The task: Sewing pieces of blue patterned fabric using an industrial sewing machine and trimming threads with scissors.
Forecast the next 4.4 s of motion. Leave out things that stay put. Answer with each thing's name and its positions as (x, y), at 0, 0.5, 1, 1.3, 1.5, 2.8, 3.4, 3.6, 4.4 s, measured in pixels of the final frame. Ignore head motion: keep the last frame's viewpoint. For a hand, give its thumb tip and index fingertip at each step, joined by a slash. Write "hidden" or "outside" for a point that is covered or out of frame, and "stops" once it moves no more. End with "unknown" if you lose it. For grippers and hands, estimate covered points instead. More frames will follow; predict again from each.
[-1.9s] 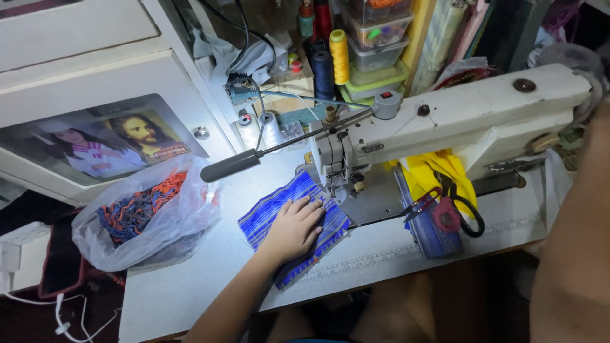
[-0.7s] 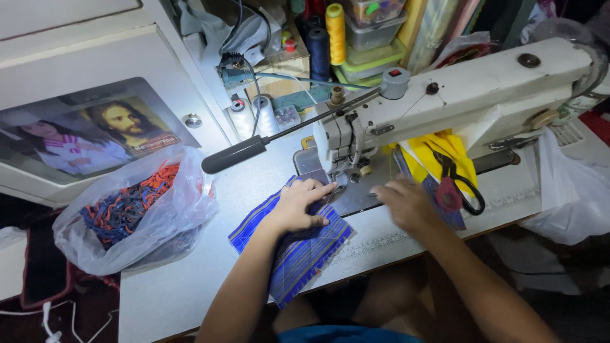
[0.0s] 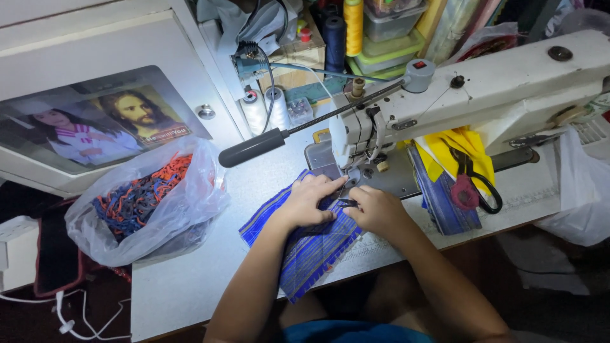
blue patterned fabric piece: (301, 234) (300, 237) (297, 238) (295, 236) (292, 227) (312, 233) (314, 233) (321, 221) (322, 211)
small red thread snips: (353, 204) (357, 188) (415, 163) (403, 180) stops
left hand: (334, 218)/(344, 180) (334, 220)/(342, 174) (329, 212)/(330, 195) (327, 205)/(325, 199) (320, 192)/(315, 188) (319, 218)/(328, 204) (336, 214)/(337, 190) (340, 197)/(333, 174) (335, 193)/(336, 174)
right hand: (346, 211)/(355, 204) (352, 197)/(356, 197) (382, 183)/(386, 175) (351, 177)/(355, 175) (357, 177)/(356, 176) (361, 225)/(353, 218) (360, 233)/(352, 216) (371, 204)/(356, 190) (363, 194)/(356, 184)

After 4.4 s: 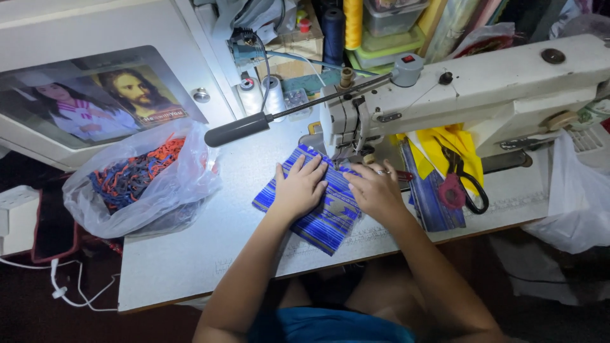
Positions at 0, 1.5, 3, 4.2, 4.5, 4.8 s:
blue patterned fabric piece: (311, 199) (311, 197) (319, 179) (313, 201) stops
left hand: (324, 182)/(326, 164) (340, 199)/(336, 176) (335, 199)/(335, 177) (337, 203)/(338, 182) (318, 199)/(326, 184) (334, 217)/(338, 192)
right hand: (352, 185)/(345, 175) (512, 122)/(513, 107) outside (354, 240)/(350, 225) (348, 243)/(346, 226) (342, 238)/(345, 215)

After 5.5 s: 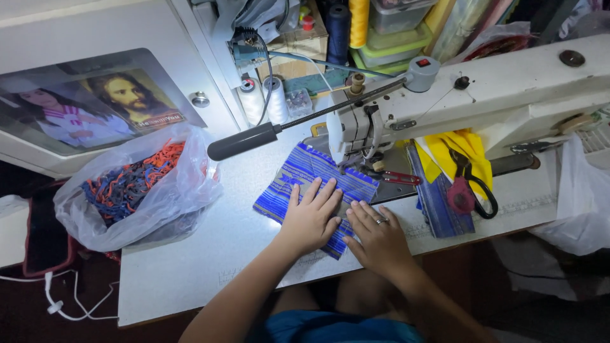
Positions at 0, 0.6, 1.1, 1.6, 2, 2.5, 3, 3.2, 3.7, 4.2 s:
blue patterned fabric piece: (315, 199) (313, 188) (314, 187) (312, 187) (313, 186) (309, 176) (307, 172) stops
left hand: (339, 218)/(341, 191) (337, 205)/(337, 179) (336, 211)/(337, 183) (336, 215)/(336, 183) (335, 216)/(335, 183) (332, 207)/(333, 173) (332, 200)/(334, 171) (332, 199)/(337, 175) stops
right hand: (344, 238)/(348, 212) (345, 225)/(346, 201) (353, 210)/(350, 197) (344, 230)/(344, 210) (345, 228)/(344, 210) (343, 218)/(341, 200) (343, 211)/(341, 193) stops

